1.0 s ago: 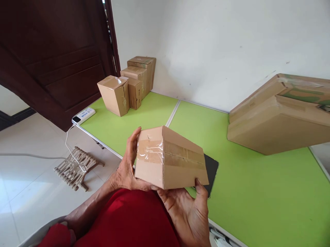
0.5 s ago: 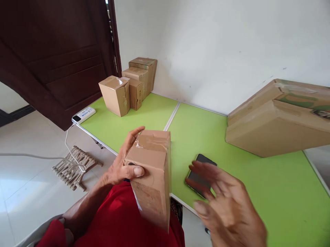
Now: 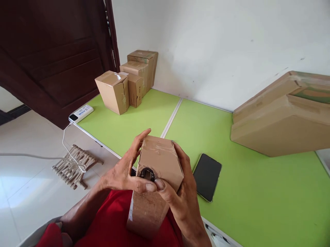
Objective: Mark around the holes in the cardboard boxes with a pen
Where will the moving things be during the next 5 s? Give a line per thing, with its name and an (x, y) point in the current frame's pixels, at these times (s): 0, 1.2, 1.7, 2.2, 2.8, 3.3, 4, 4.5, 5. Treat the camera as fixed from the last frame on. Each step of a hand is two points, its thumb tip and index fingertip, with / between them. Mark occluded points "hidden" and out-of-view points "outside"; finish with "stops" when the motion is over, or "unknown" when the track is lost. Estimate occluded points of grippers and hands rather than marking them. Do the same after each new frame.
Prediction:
narrow cardboard box with a round hole: (153, 182) (143, 172) (146, 176) (152, 183) (149, 182) stops
black and grey pen: hidden (174, 151) (190, 164) (219, 187) (181, 186) (189, 190) (224, 182) (181, 154) (175, 150)
left hand: (155, 192)/(151, 129) (141, 153)/(143, 130) (147, 158)/(147, 133) (153, 191)/(154, 136) (153, 196)/(152, 135) (153, 194)/(151, 135) (153, 181)/(150, 134) (153, 174)/(149, 134) (153, 172)/(149, 135)
right hand: (155, 175)/(172, 142) (175, 158)/(174, 159) (191, 154)/(187, 164) (228, 180)/(202, 185) (171, 181)/(169, 174) (175, 178)/(172, 179) (207, 164)/(203, 168) (167, 162)/(171, 174) (164, 163)/(168, 173)

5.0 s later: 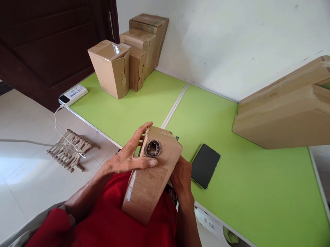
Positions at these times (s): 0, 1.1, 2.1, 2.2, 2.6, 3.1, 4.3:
narrow cardboard box with a round hole: (152, 173) (154, 176) (141, 182) (136, 185) (131, 193) (144, 178) (159, 192)
black smartphone: (204, 165) (204, 165) (180, 179) (175, 181) (168, 178) (202, 188) (190, 170)
left hand: (157, 165)/(152, 123) (158, 165)/(153, 123) (155, 176)/(151, 124) (153, 175)/(150, 124) (153, 173)/(151, 123) (150, 166)/(144, 121) (164, 181)/(156, 122)
right hand: (164, 152)/(166, 161) (187, 166)/(209, 174) unknown

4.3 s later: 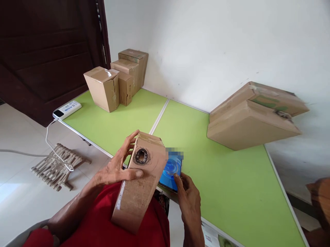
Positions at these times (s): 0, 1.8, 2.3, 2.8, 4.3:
narrow cardboard box with a round hole: (139, 181) (260, 135) (244, 131) stops
taped cardboard box with a torn corner: (103, 89) (103, 89) (103, 89) (110, 95) (136, 191)
black smartphone: (172, 172) (168, 162) stops
left hand: (145, 174)/(140, 129) (227, 156)/(216, 134) (123, 101)/(123, 96) (79, 73)/(95, 82) (140, 152)/(140, 152)
right hand: (176, 172)/(176, 173) (215, 142)/(261, 152) (200, 134)/(241, 131) (122, 109)/(134, 105) (180, 174)/(160, 163)

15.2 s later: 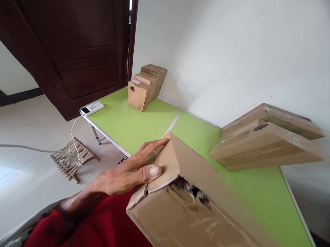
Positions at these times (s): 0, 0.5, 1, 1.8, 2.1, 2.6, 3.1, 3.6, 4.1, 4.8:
taped cardboard box with a torn corner: (188, 202) (185, 207) (127, 201) (152, 191) (151, 197) (151, 195) (155, 202) (153, 203) (152, 203) (150, 201)
black and grey pen: (163, 153) (163, 153) (163, 153) (163, 153) (163, 153) (163, 153) (164, 152) (167, 150) (186, 167) (195, 176)
left hand: (161, 170)/(171, 139) (141, 195)/(168, 140) (141, 161)/(154, 162) (157, 181)/(169, 164) (169, 186)/(170, 176) (169, 185)/(161, 177) (172, 178)/(167, 177) (168, 187)/(163, 177) (174, 188)/(164, 176) (174, 185)/(164, 175)

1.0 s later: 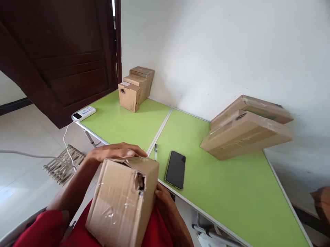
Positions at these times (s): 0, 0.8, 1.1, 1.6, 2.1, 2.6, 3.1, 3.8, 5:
taped cardboard box with a torn corner: (124, 200) (145, 186) (145, 193) (145, 191) (149, 197) (148, 199) (147, 198) (145, 197) (144, 194)
black and grey pen: (156, 153) (156, 153) (156, 153) (156, 153) (160, 150) (162, 147) (180, 160) (188, 167) (187, 176)
left hand: (132, 158)/(147, 159) (149, 176)/(160, 160) (161, 180)/(162, 170) (161, 179)/(154, 173) (164, 173)/(160, 172) (161, 182)/(156, 172) (166, 181)/(157, 172) (166, 179)/(157, 171) (164, 172)/(159, 167)

